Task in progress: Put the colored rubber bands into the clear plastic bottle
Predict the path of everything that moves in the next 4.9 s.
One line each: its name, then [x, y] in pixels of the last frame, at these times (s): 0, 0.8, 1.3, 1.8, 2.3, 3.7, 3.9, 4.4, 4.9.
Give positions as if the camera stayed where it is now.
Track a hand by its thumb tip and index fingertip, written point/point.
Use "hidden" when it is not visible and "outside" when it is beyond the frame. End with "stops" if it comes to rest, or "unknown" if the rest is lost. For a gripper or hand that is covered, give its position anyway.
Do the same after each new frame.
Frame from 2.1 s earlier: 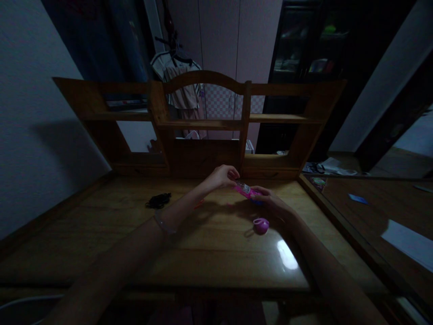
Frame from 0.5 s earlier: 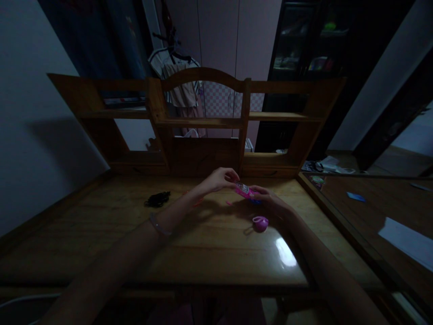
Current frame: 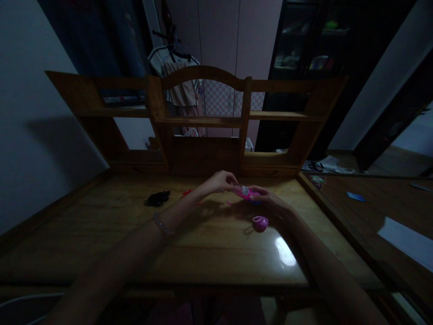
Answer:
clear plastic bottle: [247, 192] [251, 183] [247, 189] [247, 188] [246, 190] [265, 172] [257, 183] [182, 246] [170, 240]
pink rubber band: [229, 204] [231, 189] [232, 181] [233, 181] hidden hidden hidden hidden hidden
right hand: [252, 199]/[246, 191] [257, 186]/[253, 183] [252, 194]/[248, 189] [252, 194]/[248, 188] [251, 196]/[246, 189] [269, 176]/[266, 173] [261, 190]/[259, 187] [183, 255]/[186, 238] [174, 249]/[171, 232]

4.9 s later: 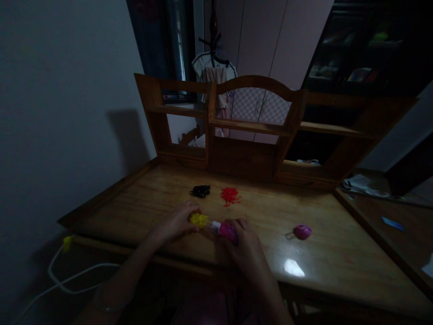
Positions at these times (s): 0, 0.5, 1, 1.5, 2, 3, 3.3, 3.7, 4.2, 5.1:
left hand: [197, 227]/[201, 214] [198, 220]/[200, 208] [197, 216]/[198, 214] [199, 215]/[197, 211] [199, 212]/[200, 208] [198, 216]/[202, 211] [199, 215]/[200, 212] [201, 215]/[199, 214] [198, 213]/[198, 205] [202, 213]/[201, 210]

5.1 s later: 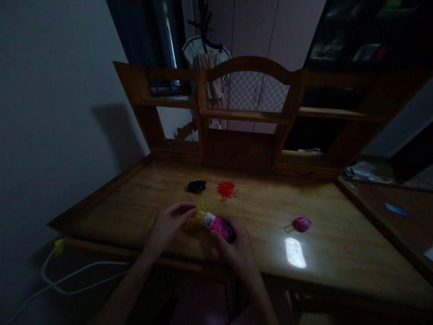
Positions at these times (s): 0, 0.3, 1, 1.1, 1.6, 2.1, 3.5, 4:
clear plastic bottle: [216, 224] [217, 223] [236, 211] [236, 211] [234, 216] [221, 221] stops
left hand: [195, 210]/[195, 207] [190, 204]/[194, 199] [189, 225]/[202, 202] [192, 223]/[206, 202] [198, 216]/[198, 215] [202, 204]/[201, 201] [199, 207]/[210, 195] [206, 208]/[212, 194]
right hand: [216, 231]/[219, 219] [216, 231]/[219, 219] [239, 218]/[237, 213] [239, 218]/[237, 213] [234, 219]/[233, 215] [221, 228]/[225, 216] stops

